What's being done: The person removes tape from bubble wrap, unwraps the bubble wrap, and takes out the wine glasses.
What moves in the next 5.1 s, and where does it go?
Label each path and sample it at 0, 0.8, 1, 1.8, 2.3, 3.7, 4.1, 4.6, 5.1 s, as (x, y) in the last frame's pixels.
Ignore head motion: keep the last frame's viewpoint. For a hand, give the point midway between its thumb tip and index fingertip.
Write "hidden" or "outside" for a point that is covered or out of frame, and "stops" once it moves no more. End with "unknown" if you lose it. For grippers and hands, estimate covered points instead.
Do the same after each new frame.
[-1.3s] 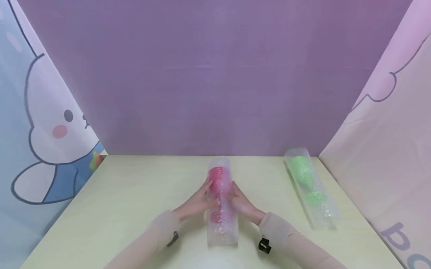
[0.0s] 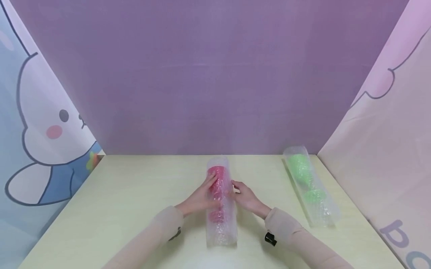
right hand: (228, 186) (216, 192) (217, 192) (221, 193) stops

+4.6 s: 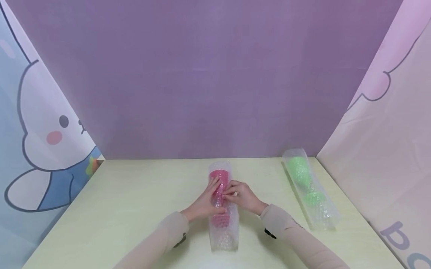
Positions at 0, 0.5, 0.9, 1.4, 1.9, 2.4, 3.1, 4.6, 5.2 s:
right hand: (221, 197) (222, 197) (222, 196) (223, 195) (223, 194) (225, 192) (226, 191) stops

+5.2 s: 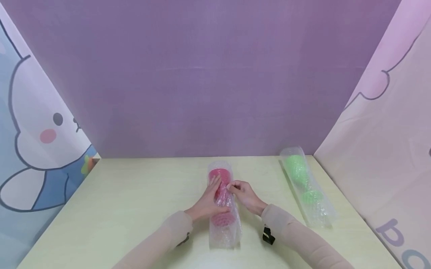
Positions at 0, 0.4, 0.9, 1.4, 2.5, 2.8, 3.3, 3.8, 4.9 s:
clear bubble wrap sheet: (224, 204) (223, 204) (224, 204) (225, 205) (223, 205) (224, 205) (228, 205) (232, 204) (233, 201)
right hand: (226, 188) (226, 188) (226, 189) (226, 188) (227, 189) (229, 189) (240, 189) (250, 181) (237, 192)

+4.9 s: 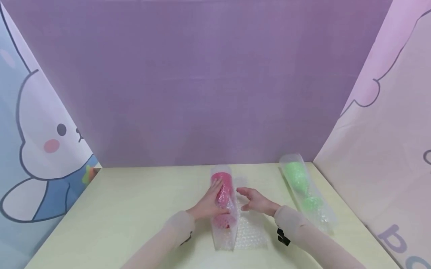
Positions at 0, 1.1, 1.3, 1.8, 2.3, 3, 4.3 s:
red wine glass: (223, 200) (220, 196) (219, 196) (218, 195) (215, 195) (211, 196) (209, 195)
left hand: (226, 195) (219, 191) (217, 191) (214, 196) (216, 216) (209, 214) (188, 212)

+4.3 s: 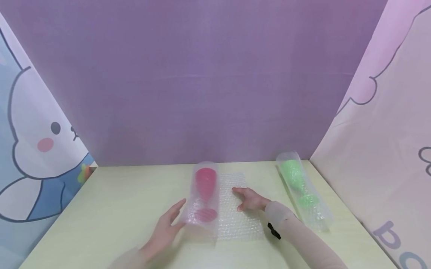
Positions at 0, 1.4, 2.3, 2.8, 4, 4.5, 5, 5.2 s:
clear bubble wrap sheet: (222, 204) (210, 204) (202, 205) stops
left hand: (184, 210) (160, 206) (140, 206) (134, 214) (145, 222) (146, 217) (169, 195) (180, 188)

